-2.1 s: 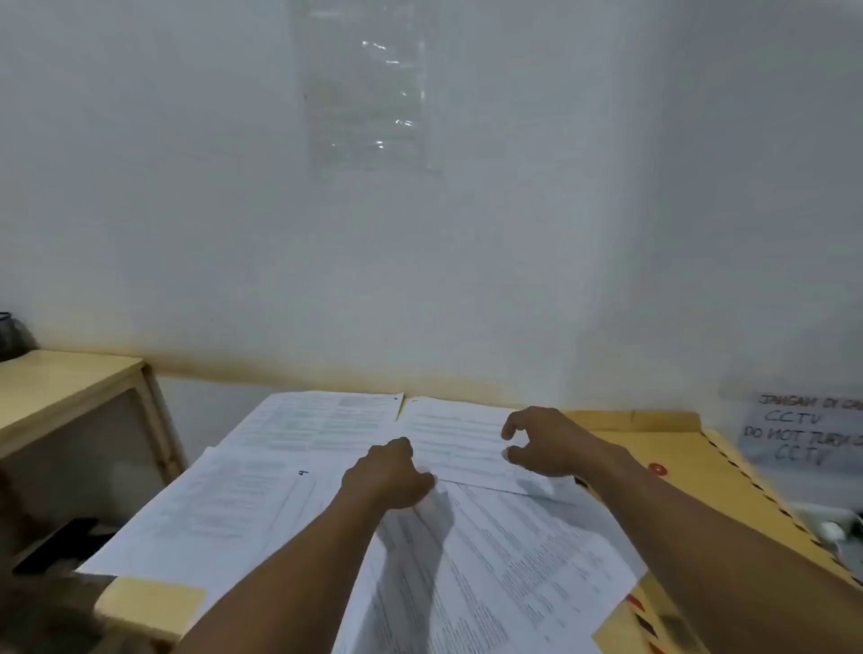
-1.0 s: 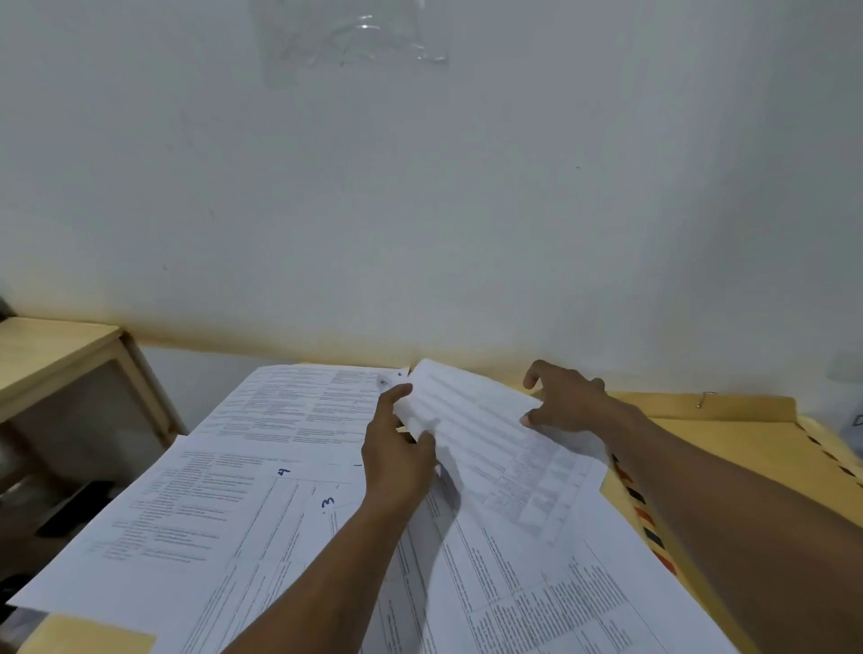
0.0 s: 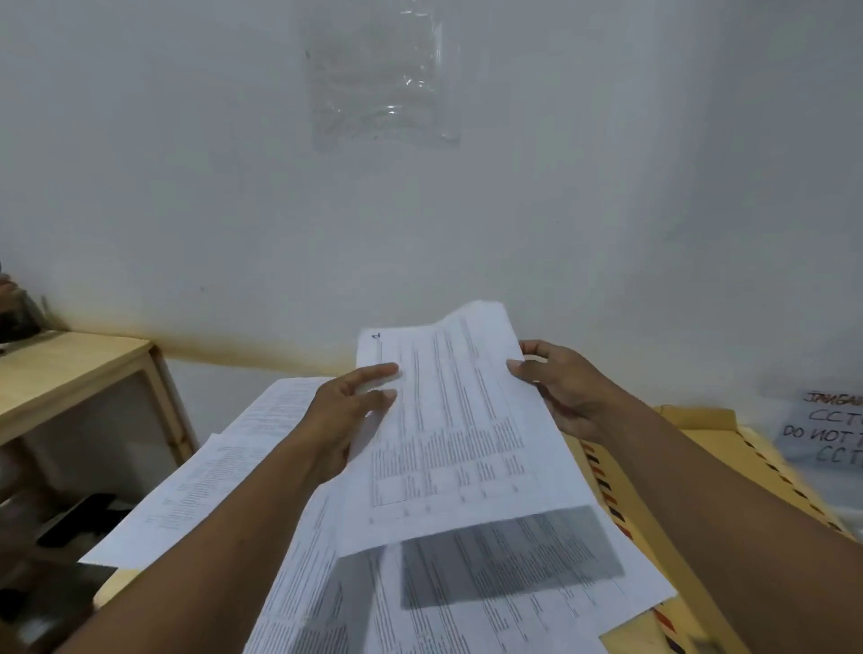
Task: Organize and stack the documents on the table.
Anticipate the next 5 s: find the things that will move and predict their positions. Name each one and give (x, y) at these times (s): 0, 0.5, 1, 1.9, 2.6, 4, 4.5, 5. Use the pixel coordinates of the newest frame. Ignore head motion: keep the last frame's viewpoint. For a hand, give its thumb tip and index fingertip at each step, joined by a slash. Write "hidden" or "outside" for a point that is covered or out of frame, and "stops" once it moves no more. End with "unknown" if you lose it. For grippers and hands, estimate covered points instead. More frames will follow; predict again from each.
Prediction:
white printed paper stack: (456, 429) (429, 477) (461, 476) (393, 475) (402, 494) (296, 531) (347, 521) (310, 532)
white printed sheet: (580, 566) (579, 557) (492, 603) hidden hidden hidden hidden hidden
white printed sheet: (438, 607) (438, 607) (438, 607) (438, 607) (495, 648) hidden hidden hidden
white printed sheet: (310, 580) (310, 580) (310, 580) (310, 580) (310, 580) outside (396, 646) hidden
left hand: (395, 391)/(400, 369) (382, 444)/(392, 418) (403, 437)/(411, 416) (343, 438)/(346, 418) (353, 449)/(360, 424) (243, 490)/(262, 458) (298, 474)/(307, 455) (250, 485)/(261, 454)
right hand: (509, 363)/(501, 360) (538, 492)/(563, 464) (520, 416)/(531, 393) (468, 408)/(472, 403) (475, 424)/(487, 398) (407, 502)/(404, 458) (426, 392)/(416, 382) (385, 425)/(393, 390)

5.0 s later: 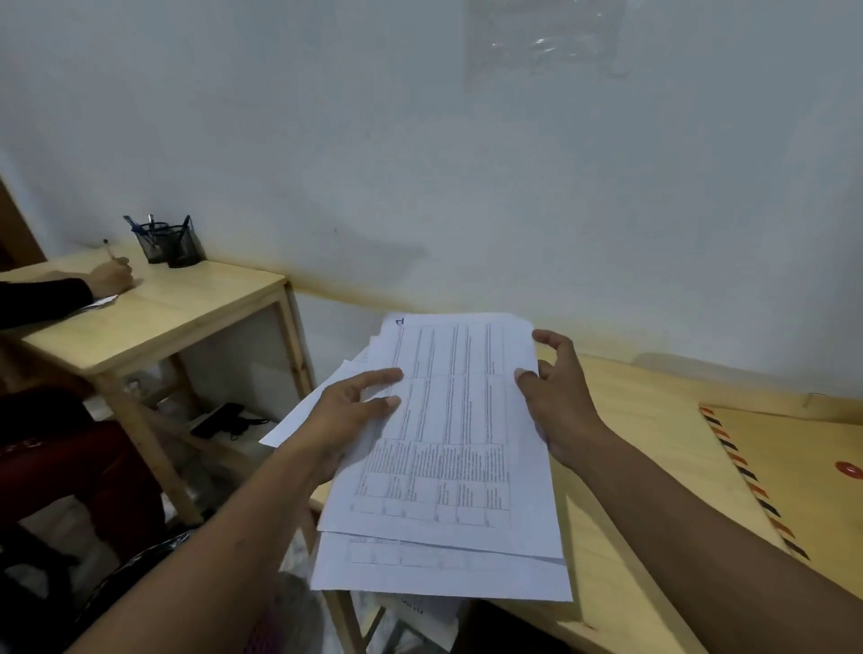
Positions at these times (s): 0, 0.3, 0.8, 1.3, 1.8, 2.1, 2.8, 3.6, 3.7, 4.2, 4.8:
white printed paper stack: (448, 452) (358, 432) (379, 437) (408, 457) (476, 471) (477, 458) (439, 449) (425, 446) (438, 457) (479, 452) (534, 436)
white printed sheet: (299, 415) (299, 415) (495, 452) (538, 475) (618, 508) (605, 437) (470, 554) hidden hidden hidden hidden
white printed sheet: (470, 337) (470, 337) (470, 337) (470, 337) (470, 337) (470, 337) (470, 337) (527, 399) (549, 413) (594, 389) hidden
left hand: (398, 402)/(406, 377) (301, 409)/(313, 387) (323, 412)/(335, 390) (365, 413)/(382, 389) (447, 418)/(449, 407) (446, 407)/(444, 397) (391, 411)/(396, 391) (384, 390)/(394, 369) (402, 395)/(414, 375) (445, 385)/(457, 368) (487, 369)/(491, 354)
right hand: (523, 366)/(532, 335) (475, 430)/(467, 394) (481, 441)/(511, 393) (540, 431)/(541, 397) (560, 382)/(545, 377) (580, 324)/(557, 348) (505, 391)/(514, 362) (570, 416)/(574, 428) (581, 418)/(596, 425) (606, 398)/(606, 368) (591, 376)/(604, 348)

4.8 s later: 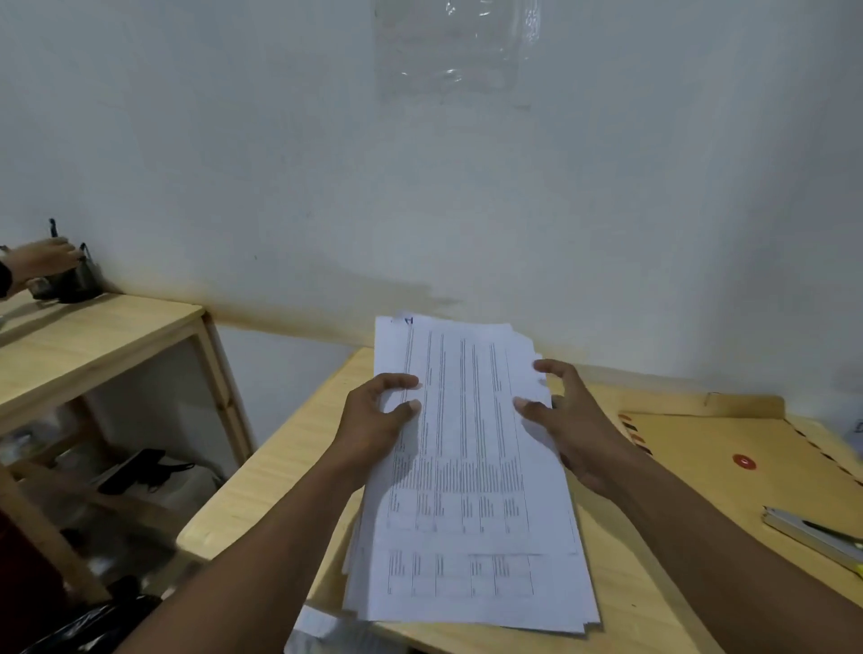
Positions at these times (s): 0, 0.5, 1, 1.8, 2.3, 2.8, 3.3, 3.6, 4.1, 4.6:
white printed paper stack: (465, 465) (515, 292) (532, 360) (558, 369) (555, 460) (569, 506) (567, 401) (570, 359) (575, 379) (576, 506)
left hand: (416, 398)/(419, 383) (467, 289)/(467, 249) (474, 356)/(480, 333) (494, 357)/(475, 308) (497, 346)/(519, 328) (536, 401)/(562, 402) (496, 306)/(516, 298) (498, 329)/(517, 309) (498, 337)/(519, 321) (504, 427)/(522, 417)
right hand: (515, 399)/(527, 369) (588, 296)/(570, 279) (600, 368)/(569, 365) (618, 389)/(602, 383) (646, 388)/(646, 369) (614, 384)/(583, 389) (640, 343)/(633, 338) (649, 360)/(616, 356) (654, 363)/(623, 353) (653, 465)/(618, 461)

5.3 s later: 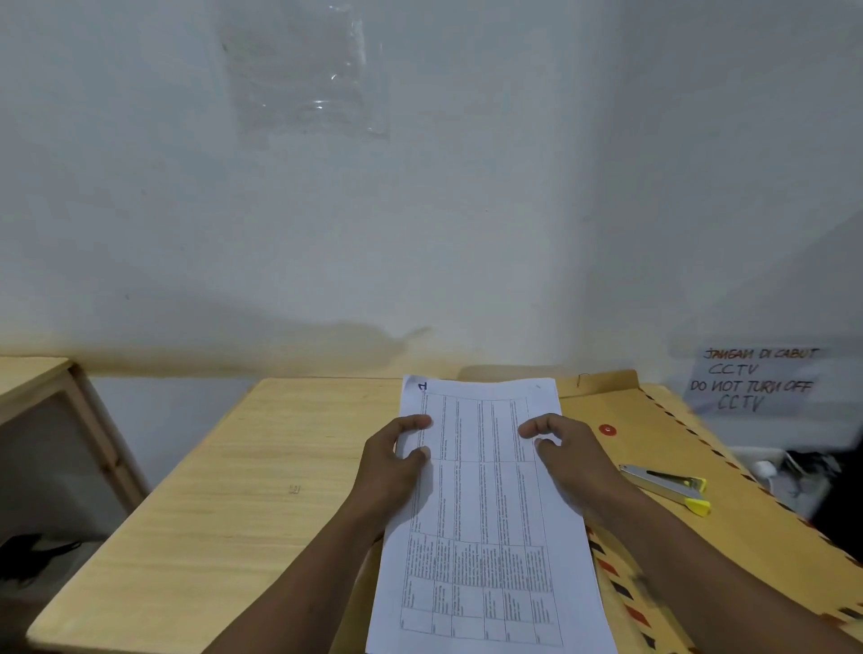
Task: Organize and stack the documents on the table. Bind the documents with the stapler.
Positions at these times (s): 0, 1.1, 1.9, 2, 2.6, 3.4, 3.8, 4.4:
white printed paper stack: (483, 512) (513, 537) (483, 540) (481, 538) (465, 527) (470, 527) (472, 530) (476, 529)
yellow and silver stapler: (667, 488) (666, 485) (531, 380) (493, 376) (446, 376) (450, 370) stops
left hand: (421, 449)/(434, 424) (460, 468)/(470, 440) (429, 465)/(437, 423) (430, 465)/(438, 421) (409, 403)/(411, 384) (406, 397)/(401, 389) (407, 400)/(409, 387) (412, 390)/(412, 379)
right hand: (541, 443)/(521, 439) (660, 490)/(648, 477) (509, 384)/(531, 398) (473, 385)/(509, 398) (441, 388)/(459, 392) (442, 380)/(456, 389) (443, 386)/(439, 386) (443, 388)/(450, 400)

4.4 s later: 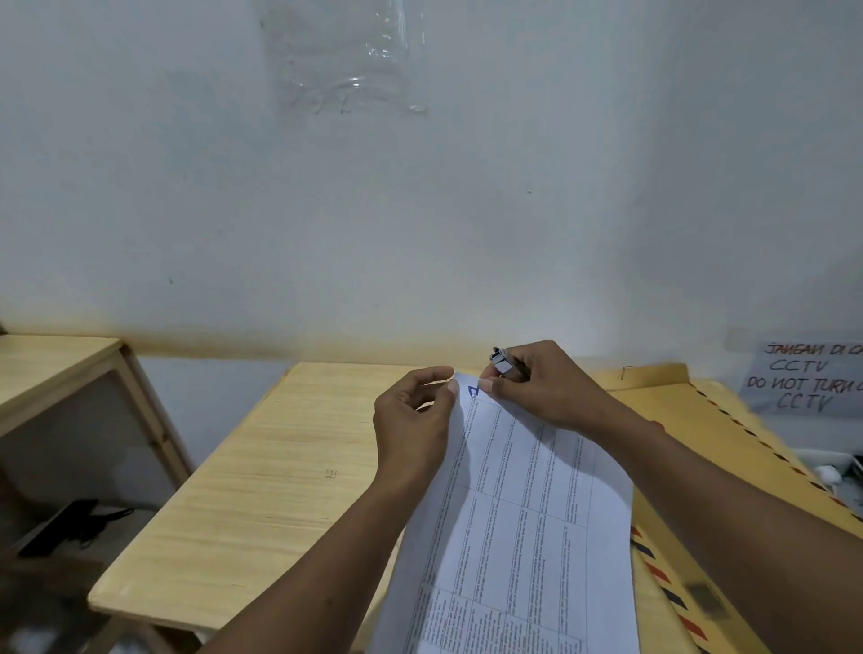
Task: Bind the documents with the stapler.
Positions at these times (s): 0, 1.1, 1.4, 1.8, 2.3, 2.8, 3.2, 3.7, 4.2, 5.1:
white printed paper stack: (518, 526) (510, 517) (508, 516) (504, 522) (490, 507) (460, 513) (469, 516) (468, 517) (464, 503) (480, 521)
yellow and silver stapler: (510, 364) (504, 343) (498, 327) (493, 325) (543, 316) (489, 427) (483, 438) (482, 423) (469, 399) (479, 402)
left hand: (451, 380)/(451, 369) (452, 376)/(454, 372) (453, 374)/(455, 371) (454, 374)/(456, 371) (407, 386)/(412, 387) (403, 425)/(405, 420) (428, 450)/(417, 421) (415, 443)/(429, 409) (425, 448)/(428, 435) (420, 437)/(423, 421)
right hand: (483, 379)/(491, 391) (503, 290)/(500, 338) (487, 287)/(502, 337) (474, 293)/(484, 350) (528, 289)/(523, 326) (477, 435)/(488, 429) (471, 436)/(479, 439) (467, 426)/(473, 421) (460, 402)/(465, 395) (503, 397)/(505, 378)

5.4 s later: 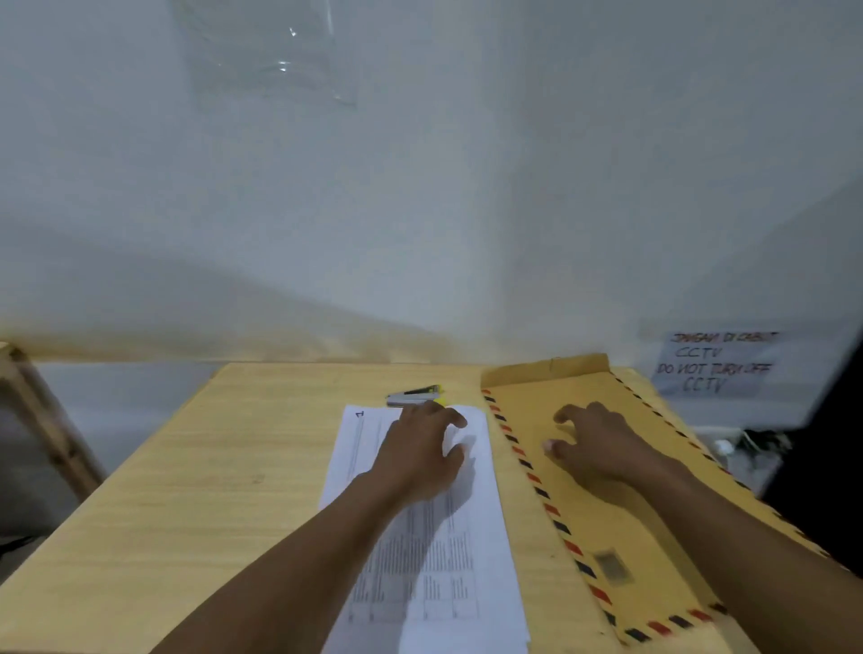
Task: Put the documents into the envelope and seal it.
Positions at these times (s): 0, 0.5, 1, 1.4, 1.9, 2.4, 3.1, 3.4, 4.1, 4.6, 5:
white printed paper stack: (425, 526) (425, 526) (425, 526) (425, 526) (425, 526) (425, 526) (425, 526) (425, 526) (373, 544) (412, 430) (493, 341)
brown envelope with striped border: (627, 479) (636, 487) (697, 483) (690, 466) (642, 481) (593, 470) (572, 457) stops
left hand: (462, 440)/(464, 419) (524, 469)/(523, 452) (577, 484)/(593, 475) (535, 445)/(532, 437) (522, 431)/(525, 432) (533, 486)/(521, 463) (503, 447)/(497, 437) (372, 430)/(350, 418) (311, 437)/(334, 429) (358, 347)/(360, 332) (437, 310)/(453, 301)
right hand: (541, 442)/(555, 417) (552, 459)/(566, 430) (616, 455)/(626, 432) (631, 453)/(614, 438) (589, 459)/(575, 451) (548, 450)/(539, 425) (517, 434)/(518, 412) (442, 436)/(465, 431) (459, 445)/(453, 417) (482, 365)/(481, 364) (579, 314)/(570, 310)

